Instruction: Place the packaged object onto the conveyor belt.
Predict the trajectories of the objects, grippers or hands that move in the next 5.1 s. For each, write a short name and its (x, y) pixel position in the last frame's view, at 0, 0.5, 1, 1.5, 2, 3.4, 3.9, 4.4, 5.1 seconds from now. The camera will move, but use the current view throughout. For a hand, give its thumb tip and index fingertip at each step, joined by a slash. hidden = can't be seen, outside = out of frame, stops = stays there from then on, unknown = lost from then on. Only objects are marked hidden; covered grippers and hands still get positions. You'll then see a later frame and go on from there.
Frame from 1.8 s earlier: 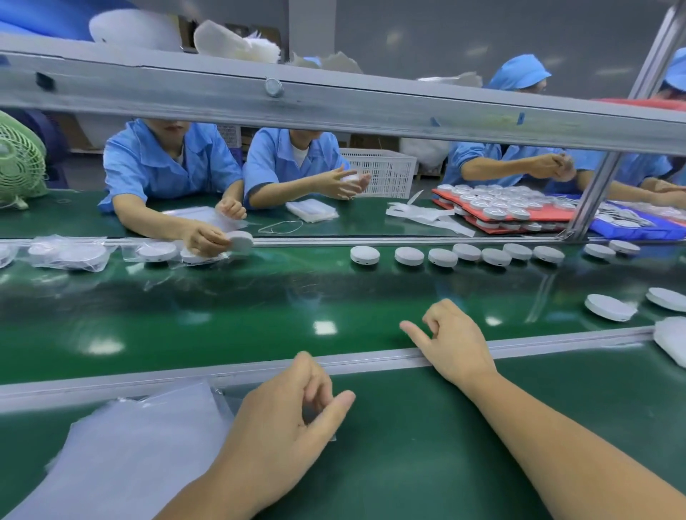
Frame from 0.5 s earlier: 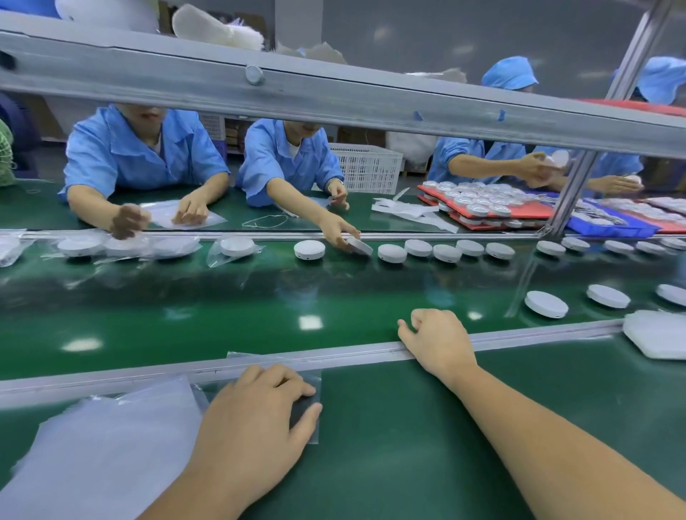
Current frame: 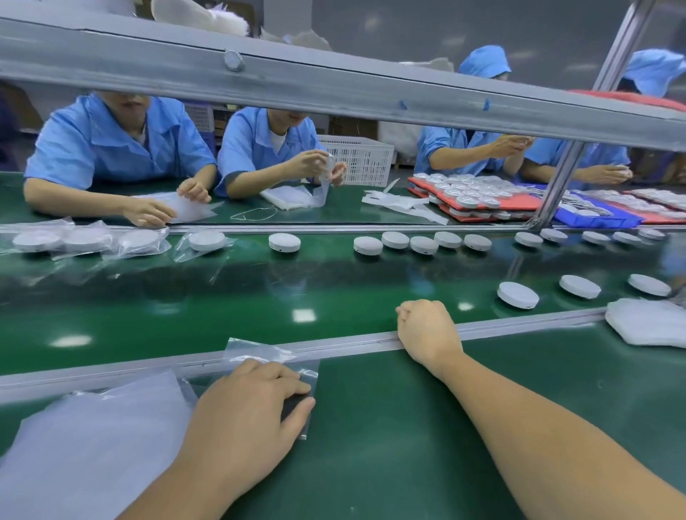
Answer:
white round disc: (518, 295) (518, 295) (518, 295) (484, 297) (403, 281) (260, 260) (241, 240) (215, 254) (215, 254)
white round disc: (580, 286) (580, 286) (580, 286) (580, 286) (580, 286) (580, 286) (580, 286) (580, 286) (312, 322)
clear plastic bag: (281, 377) (288, 381) (282, 381) (298, 374) (274, 368) (263, 263) (241, 241) (218, 257) (218, 257)
clear plastic bag: hidden hidden hidden hidden hidden (191, 407) (199, 390) (221, 402) (230, 379)
left hand: (314, 395)/(312, 383) (314, 394)/(310, 379) (310, 393)/(306, 381) (309, 392)/(312, 389) (291, 372)/(295, 381) (233, 400)/(232, 383) (264, 379)/(259, 375) (269, 383)/(271, 383) (272, 353)/(281, 360)
right hand: (412, 313)/(414, 331) (410, 305)/(403, 282) (430, 303)/(406, 283) (450, 289)/(448, 274) (417, 290)/(415, 279) (317, 254)/(311, 253) (303, 255)/(294, 258) (410, 284)/(432, 264) (359, 334)/(346, 320)

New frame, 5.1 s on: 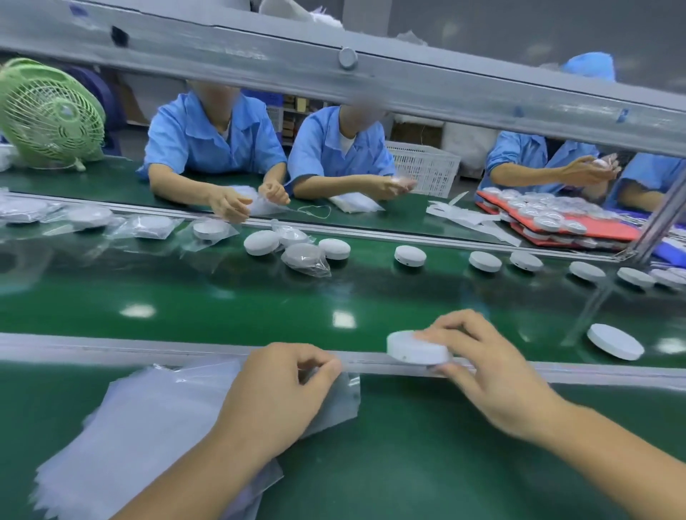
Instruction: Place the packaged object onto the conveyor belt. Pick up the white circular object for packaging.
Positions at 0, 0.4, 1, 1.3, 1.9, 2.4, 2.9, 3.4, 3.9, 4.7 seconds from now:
white round disc: (416, 347) (346, 376) (361, 348) (360, 265) (324, 265) stops
white round disc: (614, 341) (614, 341) (614, 341) (614, 341) (532, 320) (446, 314) (331, 379) (421, 390) (385, 425) (343, 381)
clear plastic bag: (332, 399) (335, 398) (357, 363) (357, 265) (326, 269) stops
clear plastic bag: hidden hidden hidden (268, 419) (307, 440) (324, 403) (332, 389) (344, 407) (349, 425) (345, 391)
left hand: (337, 361)/(346, 370) (371, 381)/(373, 365) (342, 333)/(349, 314) (275, 418)/(280, 385) (338, 410)/(330, 402) (328, 387)/(326, 387) (355, 398)/(366, 387) (371, 432)/(354, 406) (353, 404)/(358, 410) (335, 326)/(331, 331)
right hand: (430, 356)/(415, 338) (371, 391)/(371, 363) (360, 319)/(360, 315) (391, 268)/(379, 265) (514, 318)/(534, 320) (446, 319)/(431, 300) (346, 395)/(351, 352) (434, 327)/(409, 328) (419, 380)/(389, 397) (340, 348)/(344, 337)

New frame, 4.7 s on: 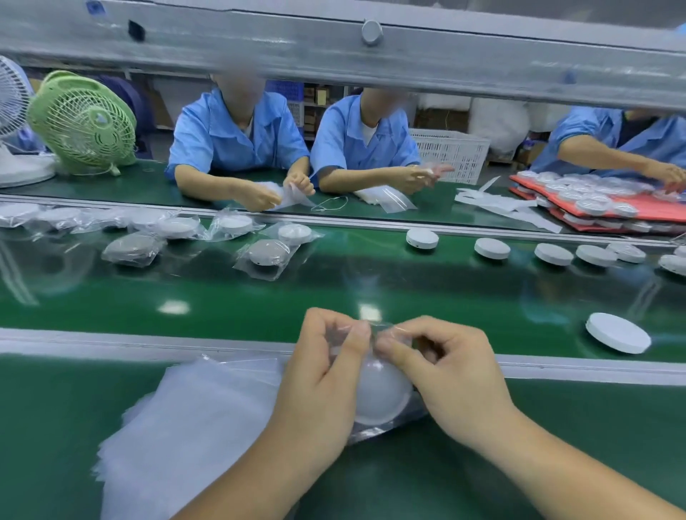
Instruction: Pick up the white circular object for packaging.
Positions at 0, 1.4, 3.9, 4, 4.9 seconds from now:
white round disc: (377, 388) (207, 256) stops
clear plastic bag: (377, 392) (206, 261) stops
clear plastic bag: hidden (314, 443) (291, 265) stops
left hand: (365, 324)/(361, 329) (344, 403)/(338, 403) unknown

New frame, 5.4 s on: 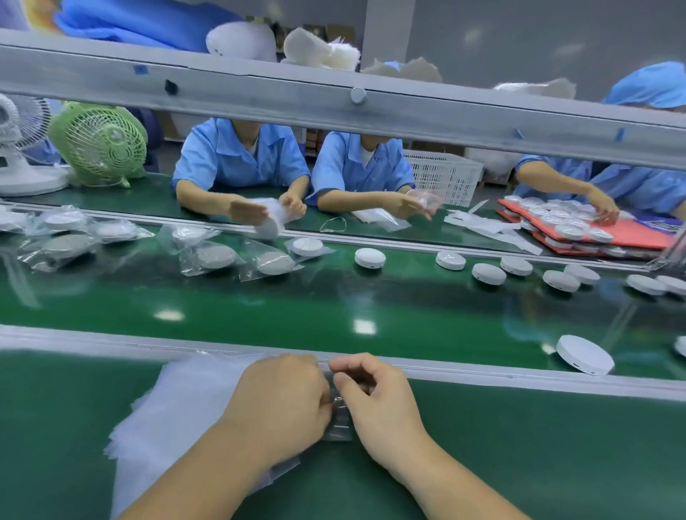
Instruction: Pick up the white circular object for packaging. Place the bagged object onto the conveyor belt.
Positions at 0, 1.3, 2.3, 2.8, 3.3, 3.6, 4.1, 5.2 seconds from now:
white round disc: (584, 354) (380, 363) (369, 262) (351, 264) stops
white round disc: (681, 345) (681, 345) (681, 345) (681, 345) (681, 345) (539, 334) (317, 355) (367, 373)
clear plastic bag: (337, 413) (348, 371) (369, 265) (350, 266) stops
clear plastic bag: hidden hidden (289, 391) (314, 384) (335, 390) (326, 391) (322, 378) (348, 386)
left hand: (330, 393)/(312, 399) (377, 417)/(365, 352) (291, 414)/(275, 398) (331, 393)/(328, 391) (342, 401)/(351, 392) (344, 397)/(346, 394) (355, 376)/(363, 364) (346, 382)/(350, 385)
right hand: (339, 376)/(328, 370) (393, 385)/(390, 358) (378, 288)/(374, 287) (396, 355)/(387, 346) (501, 345)/(509, 323) (564, 340)/(557, 329) (383, 364)/(365, 344) (398, 391)/(380, 381)

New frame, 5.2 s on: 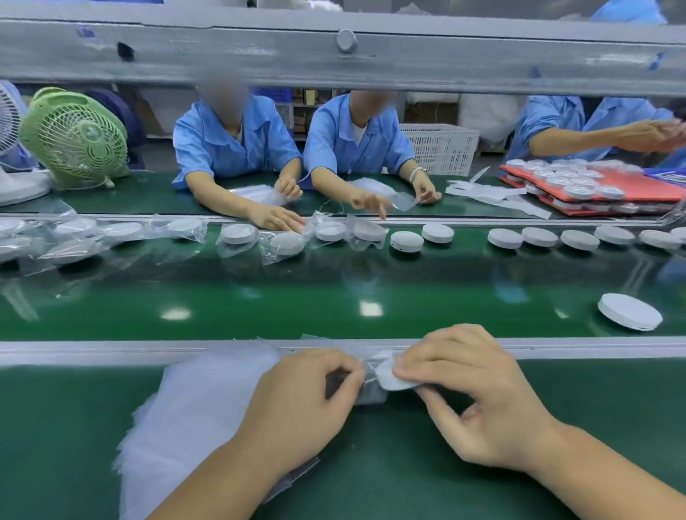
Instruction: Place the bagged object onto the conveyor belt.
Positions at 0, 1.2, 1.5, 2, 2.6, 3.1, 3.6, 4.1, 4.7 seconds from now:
white round disc: (397, 373) (351, 242) (200, 247) stops
white round disc: (629, 312) (629, 312) (629, 312) (472, 309) (367, 351) (378, 240) (282, 252) stops
white round disc: (628, 295) (628, 295) (628, 295) (628, 295) (628, 295) (628, 295) (613, 303) (552, 291) (378, 374)
clear plastic bag: (367, 381) (347, 241) (196, 253) stops
clear plastic bag: hidden (330, 371) (337, 380) (334, 380) (365, 363) (370, 237) (282, 258) stops
clear plastic bag: hidden hidden hidden hidden hidden (323, 382) (332, 381) (329, 372) (372, 376)
left hand: (361, 371)/(366, 373) (358, 395)/(365, 380) (369, 410)/(375, 376) (352, 371)/(354, 380) (386, 371)/(376, 328) (353, 424)/(348, 391) (356, 401)/(362, 390) (339, 361)/(339, 368) (391, 385)/(384, 332)
right hand: (418, 376)/(398, 367) (396, 264)/(379, 262) (453, 257)/(467, 257) (492, 317)/(465, 300) (383, 381)/(380, 338) (415, 253)/(401, 248) (537, 301)/(556, 292) (580, 299)/(552, 275) (386, 365)/(382, 341)

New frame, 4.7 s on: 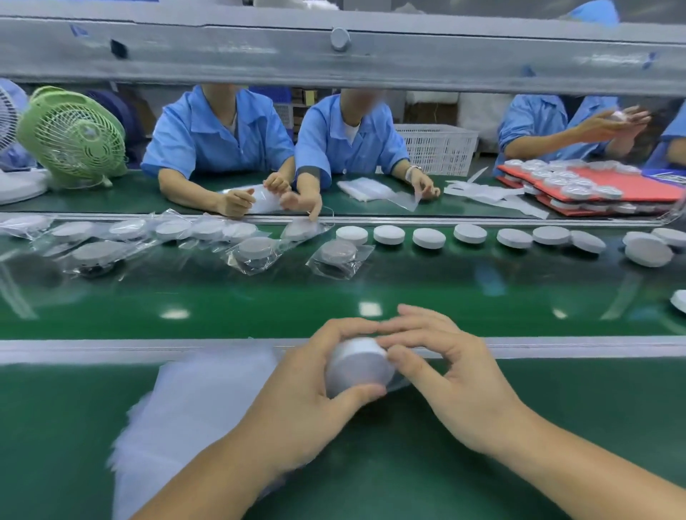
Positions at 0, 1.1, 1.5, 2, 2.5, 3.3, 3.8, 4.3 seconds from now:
white round disc: (359, 367) (357, 253) stops
white round disc: (680, 301) (680, 301) (680, 301) (680, 301) (581, 301) (349, 343) (357, 248) (331, 252)
clear plastic bag: (362, 372) (359, 257) stops
clear plastic bag: hidden (317, 368) (361, 393) (359, 398) (350, 376) (360, 364) (356, 248) (337, 255)
clear plastic bag: hidden hidden hidden hidden hidden hidden (319, 395) (340, 391)
left hand: (384, 383)/(378, 330) (329, 349)/(331, 354) (370, 416)/(376, 398) (362, 403)/(355, 404) (354, 375)/(348, 379) (364, 346)/(350, 310) (315, 397)/(320, 376) (344, 384)/(348, 380)
right hand: (380, 363)/(376, 339) (347, 386)/(333, 344) (426, 330)/(413, 321) (505, 321)/(516, 306) (601, 314)/(573, 287) (367, 345)/(360, 319) (385, 261)/(365, 256) (392, 332)/(385, 329)

